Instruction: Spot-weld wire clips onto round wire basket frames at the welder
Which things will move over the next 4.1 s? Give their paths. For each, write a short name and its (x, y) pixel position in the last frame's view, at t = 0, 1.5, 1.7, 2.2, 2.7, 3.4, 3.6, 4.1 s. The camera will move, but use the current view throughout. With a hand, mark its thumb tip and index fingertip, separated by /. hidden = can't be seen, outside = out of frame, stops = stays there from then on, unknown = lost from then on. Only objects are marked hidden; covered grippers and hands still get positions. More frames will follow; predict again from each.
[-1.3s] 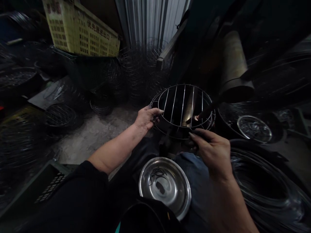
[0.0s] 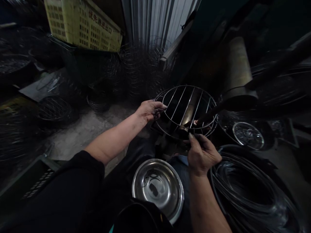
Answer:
right hand: (191, 133)/(194, 134) (195, 135)/(196, 134) (184, 128)/(183, 127) (189, 131)/(189, 132) (192, 129)/(192, 130) (189, 133)/(190, 132) stops

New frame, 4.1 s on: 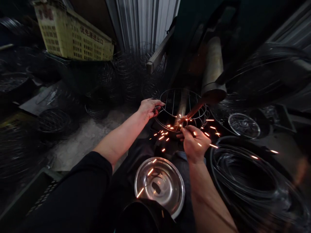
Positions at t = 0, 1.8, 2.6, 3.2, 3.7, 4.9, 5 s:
round wire basket frame: (181, 111) (174, 112) (166, 121) (173, 116) (175, 116) (178, 110) (179, 110)
small wire clip: hidden hidden hidden (179, 181) (181, 129) (183, 124) (183, 124)
left hand: (164, 105)/(157, 101) (156, 97)/(152, 99) (146, 118)/(140, 115) (155, 115)/(149, 110) (156, 114)/(151, 108) (160, 106)/(155, 100) (161, 106)/(156, 100)
right hand: (183, 126)/(183, 127) (189, 140)/(190, 133) (161, 185)/(156, 183) (180, 174)/(182, 171) (184, 131)/(185, 130) (185, 126)/(187, 126) (185, 126)/(187, 126)

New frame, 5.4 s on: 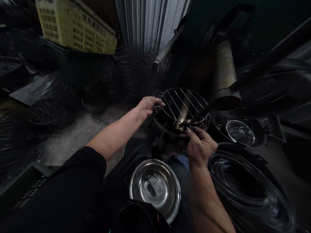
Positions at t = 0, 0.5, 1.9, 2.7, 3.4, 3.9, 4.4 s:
small wire clip: hidden hidden (173, 158) (181, 129) (182, 132) (183, 129) (185, 126)
left hand: (164, 105)/(158, 101) (164, 105)/(159, 102) (161, 112)/(154, 107) (166, 109)/(160, 104) (167, 110)/(162, 104) (168, 110)/(162, 104) (167, 107)/(162, 102)
right hand: (187, 127)/(188, 127) (185, 130)/(185, 130) (175, 161)/(171, 155) (184, 129)/(186, 129) (184, 134)/(186, 132) (186, 131)/(188, 131) (188, 127)/(190, 128)

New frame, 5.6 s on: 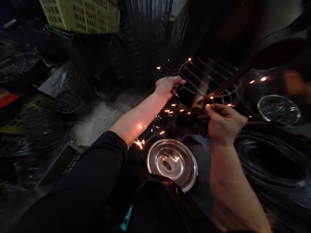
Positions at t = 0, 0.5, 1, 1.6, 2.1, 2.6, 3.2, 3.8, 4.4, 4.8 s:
round wire basket frame: (207, 85) (201, 85) (195, 85) (202, 92) (201, 92) (201, 91) (200, 90) (201, 92) (200, 91) (204, 89)
small wire clip: hidden hidden hidden (204, 161) (203, 165) (175, 164) (200, 157) (203, 155) (204, 149) (201, 107)
right hand: (205, 106)/(207, 107) (166, 154)/(162, 151) (169, 159)/(163, 159) (216, 158)/(220, 155) (208, 164)/(211, 160) (182, 168)/(179, 162) (202, 154)/(206, 156) (204, 153)/(209, 152) (206, 148)/(208, 147) (205, 109)/(204, 107)

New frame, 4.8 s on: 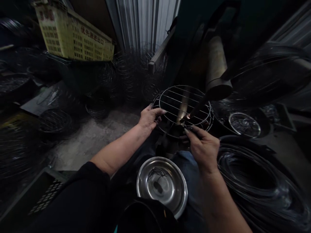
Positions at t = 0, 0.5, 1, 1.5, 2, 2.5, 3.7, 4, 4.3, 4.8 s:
small wire clip: (183, 126) (184, 125) (184, 122) (184, 120) (184, 120) hidden hidden hidden hidden hidden
right hand: (185, 128)/(185, 126) (186, 126)/(187, 127) (187, 123)/(188, 125) (187, 120)/(187, 121) (186, 120)/(187, 121) (198, 130)/(199, 131) (187, 124)/(188, 125) (186, 121)/(188, 121) (186, 120)/(188, 120) (185, 124)/(187, 124)

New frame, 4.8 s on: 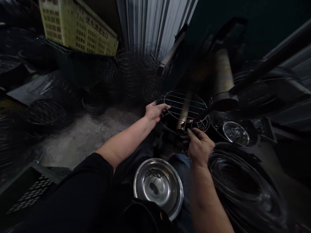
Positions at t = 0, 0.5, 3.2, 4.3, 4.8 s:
round wire basket frame: (184, 113) (185, 113) (177, 116) (186, 114) (187, 113)
left hand: (170, 107)/(163, 104) (171, 109)/(164, 104) (161, 109)/(154, 107) (172, 110)/(164, 106) (173, 107)/(165, 105)
right hand: (188, 129)/(190, 129) (188, 132)/(191, 133) (162, 178)/(157, 180) (188, 130)/(188, 132) (189, 126)/(190, 126)

